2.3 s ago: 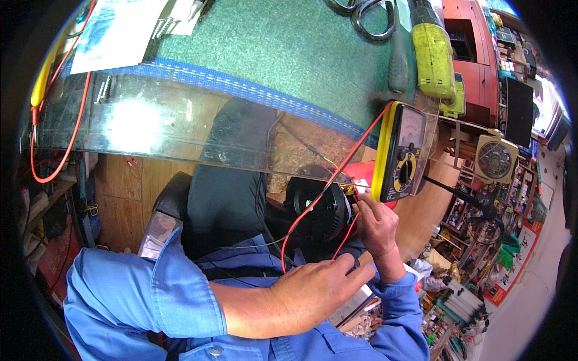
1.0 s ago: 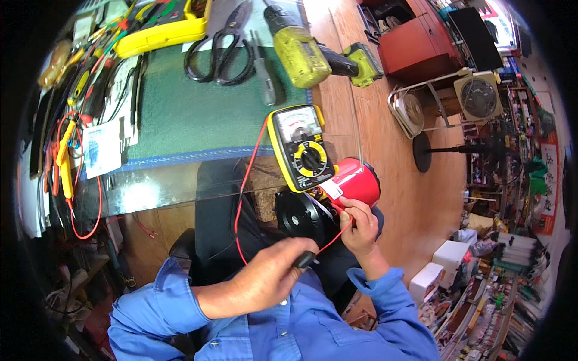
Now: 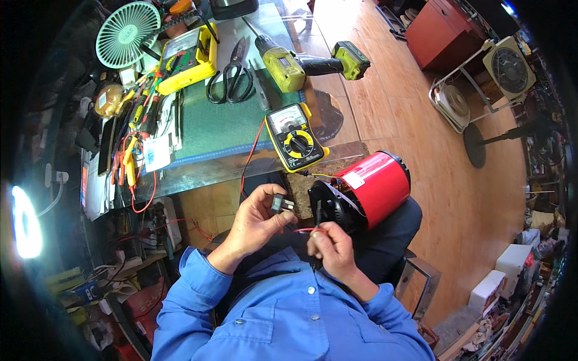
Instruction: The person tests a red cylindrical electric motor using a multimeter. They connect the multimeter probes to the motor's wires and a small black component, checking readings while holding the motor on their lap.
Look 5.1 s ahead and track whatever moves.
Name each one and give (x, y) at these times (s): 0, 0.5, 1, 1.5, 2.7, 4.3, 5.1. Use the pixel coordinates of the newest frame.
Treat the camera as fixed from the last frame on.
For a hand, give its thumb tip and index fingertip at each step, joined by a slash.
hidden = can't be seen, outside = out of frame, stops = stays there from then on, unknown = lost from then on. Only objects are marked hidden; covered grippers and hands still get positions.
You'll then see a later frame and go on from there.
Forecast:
red cylindrical electric motor: (366, 190) (366, 190) (366, 190) (366, 190) (366, 190) (364, 196) (357, 199)
yellow and black analog multimeter: (295, 137) (295, 137) (295, 137) (295, 137) (223, 140) (192, 139) (192, 139)
red multimeter test lead: (303, 230) (280, 269) (245, 261) (191, 174) hidden (200, 193) (200, 193)
left hand: (291, 215)/(284, 192) (280, 242)/(274, 221) (236, 269)/(226, 267) (180, 229)/(158, 233) (236, 180)/(240, 153) (328, 226)/(330, 209) (327, 243)/(328, 225)
right hand: (315, 235)/(311, 233) (310, 278)/(306, 269) (293, 269)/(291, 252) (342, 238)/(341, 233) (404, 210)/(406, 206) (409, 165)/(402, 168) (400, 169)/(392, 168)

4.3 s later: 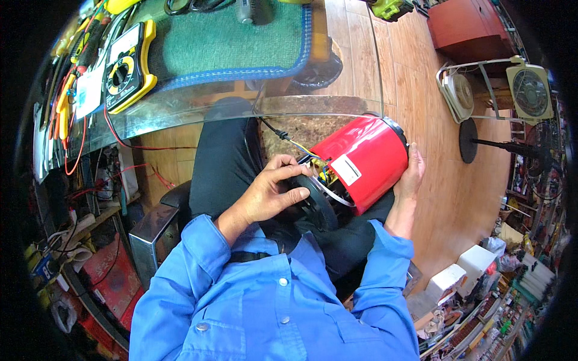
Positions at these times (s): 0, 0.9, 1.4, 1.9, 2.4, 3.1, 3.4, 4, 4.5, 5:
left hand: (305, 196)/(310, 174) (301, 218)/(305, 196) (295, 172)/(297, 165) (300, 165)/(303, 156) (306, 165)/(311, 161) (314, 162)/(311, 164) (314, 163)/(309, 164) (311, 158)/(304, 159) (315, 172)/(307, 169) (319, 187)/(311, 183)
right hand: (414, 143)/(404, 143) (401, 143)/(391, 139) (403, 143)/(392, 140) (406, 142)/(394, 138) (404, 139)/(393, 134) (401, 136)/(393, 132) (402, 135)/(394, 132) (403, 135)/(397, 129) (401, 134)/(392, 130) (399, 133)/(392, 132)

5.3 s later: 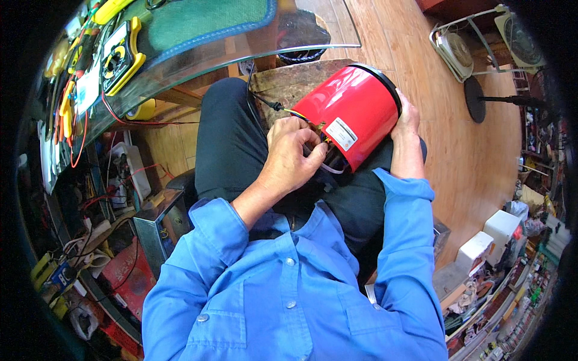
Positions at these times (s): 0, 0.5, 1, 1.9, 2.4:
red cylindrical electric motor: (346, 117) (348, 121) (352, 124) (361, 119) (358, 118)
left hand: (323, 148)/(313, 146) (294, 122)/(294, 124) (297, 121)/(304, 117) (316, 119)/(317, 107) (321, 124)/(325, 107)
right hand: (398, 88)/(390, 88) (400, 89)/(390, 88) (414, 93)/(397, 89) (416, 92)/(400, 88) (409, 96)/(400, 84)

